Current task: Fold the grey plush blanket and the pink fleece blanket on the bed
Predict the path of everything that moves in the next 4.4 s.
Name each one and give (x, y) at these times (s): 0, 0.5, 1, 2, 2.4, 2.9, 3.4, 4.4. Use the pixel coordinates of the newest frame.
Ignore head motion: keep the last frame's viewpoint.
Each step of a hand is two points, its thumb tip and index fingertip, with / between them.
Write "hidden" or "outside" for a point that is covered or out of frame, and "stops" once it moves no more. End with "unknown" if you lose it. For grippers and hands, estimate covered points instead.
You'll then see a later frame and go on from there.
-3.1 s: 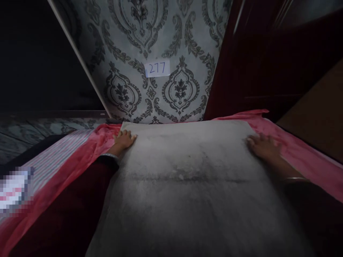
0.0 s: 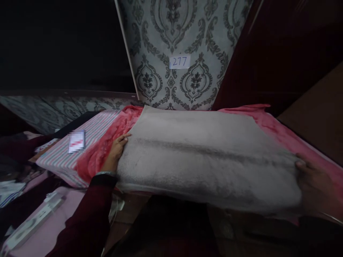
grey plush blanket: (196, 153) (197, 152) (190, 149) (192, 150) (189, 150) (188, 148) (189, 149) (196, 157)
left hand: (128, 139)/(130, 136) (129, 138)/(130, 135) (132, 139)/(132, 138) (131, 137)/(131, 138) (154, 145)/(156, 141) (157, 143)/(159, 144) (145, 142)/(146, 141) (136, 143)/(138, 143)

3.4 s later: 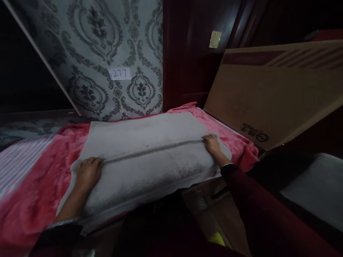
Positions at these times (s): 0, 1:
grey plush blanket: (153, 153) (158, 159)
left hand: (102, 163)/(104, 163) (90, 169)/(92, 169)
right hand: (205, 141)/(200, 139) (215, 139)/(210, 139)

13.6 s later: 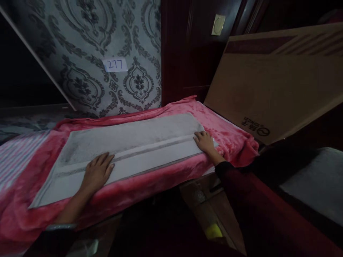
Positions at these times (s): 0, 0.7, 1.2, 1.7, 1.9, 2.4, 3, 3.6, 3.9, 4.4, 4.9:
left hand: (112, 164)/(113, 156) (153, 153)/(155, 144) (184, 127)/(184, 122) (192, 122)/(192, 118) (191, 121)/(190, 117) (171, 124)/(171, 119) (140, 129)/(139, 124) (95, 146)/(94, 140) (88, 153)/(86, 147) (71, 171)/(66, 159) (88, 168)/(85, 160)
right hand: (194, 137)/(194, 134) (186, 139)/(186, 132) (191, 138)/(192, 133) (189, 139)/(188, 133) (189, 140)/(188, 134) (190, 140)/(189, 134) (191, 140)/(190, 135) (180, 138)/(181, 132) (181, 138)/(182, 133) (178, 141)/(178, 136) (173, 147)/(173, 142)

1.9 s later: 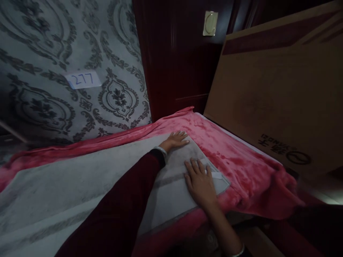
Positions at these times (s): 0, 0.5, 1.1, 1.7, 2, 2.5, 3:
left hand: (189, 142)/(188, 136) (162, 147)/(163, 140) (120, 158)/(121, 150) (51, 192)/(55, 180) (35, 206)/(39, 193) outside (21, 240)/(28, 219)
right hand: (186, 174)/(184, 162) (187, 174)/(186, 163) (188, 173)/(187, 163) (173, 170)/(176, 158) (173, 171)/(177, 159) (168, 179)/(171, 167) (163, 187)/(165, 175)

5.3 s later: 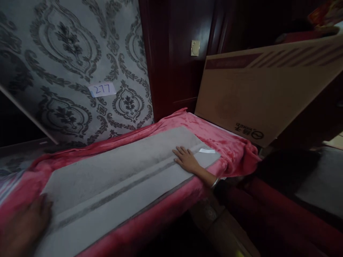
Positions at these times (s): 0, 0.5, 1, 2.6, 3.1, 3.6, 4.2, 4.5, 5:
grey plush blanket: (126, 178) (137, 174) (153, 169) (165, 164) (165, 164) (164, 165) (165, 164) (166, 162) (169, 163)

